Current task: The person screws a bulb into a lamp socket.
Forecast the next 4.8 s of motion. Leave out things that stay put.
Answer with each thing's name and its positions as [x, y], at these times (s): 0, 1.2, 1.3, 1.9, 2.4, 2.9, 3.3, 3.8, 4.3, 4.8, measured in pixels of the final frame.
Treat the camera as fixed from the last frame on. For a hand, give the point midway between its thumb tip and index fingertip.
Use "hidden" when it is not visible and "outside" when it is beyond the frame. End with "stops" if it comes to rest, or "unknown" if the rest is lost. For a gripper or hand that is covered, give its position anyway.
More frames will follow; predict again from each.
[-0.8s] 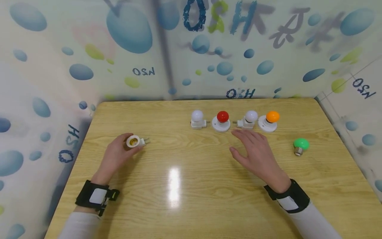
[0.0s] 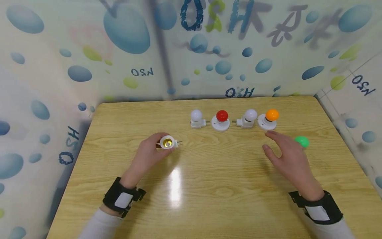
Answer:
white plug-in lamp socket: [168, 143] [196, 157] [195, 157] [196, 157] [197, 158] [198, 159] [198, 158] [196, 161] [196, 161] [194, 151]
green light bulb: [302, 142] [302, 142] [302, 142] [301, 141] [275, 132] [228, 142] [204, 150] [197, 156] [197, 157] [202, 149]
left hand: [167, 144] [195, 156] [194, 156] [193, 159] [194, 160] [195, 162] [196, 162] [195, 162] [195, 161] [195, 154]
right hand: [262, 141] [302, 131] [304, 131] [298, 143] [272, 132] [226, 143] [201, 152] [193, 158] [193, 159] [201, 152]

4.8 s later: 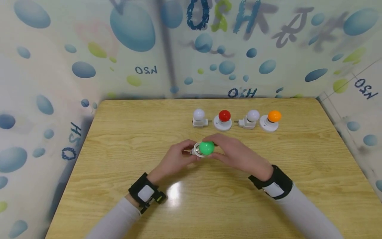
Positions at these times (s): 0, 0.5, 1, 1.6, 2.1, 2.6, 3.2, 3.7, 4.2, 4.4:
green light bulb: [206, 148] [214, 148] [217, 151] [218, 151] [217, 150] [218, 151] [217, 153] stops
right hand: [204, 151] [210, 150] [216, 152] [211, 145] [212, 152] [211, 150] [213, 155] stops

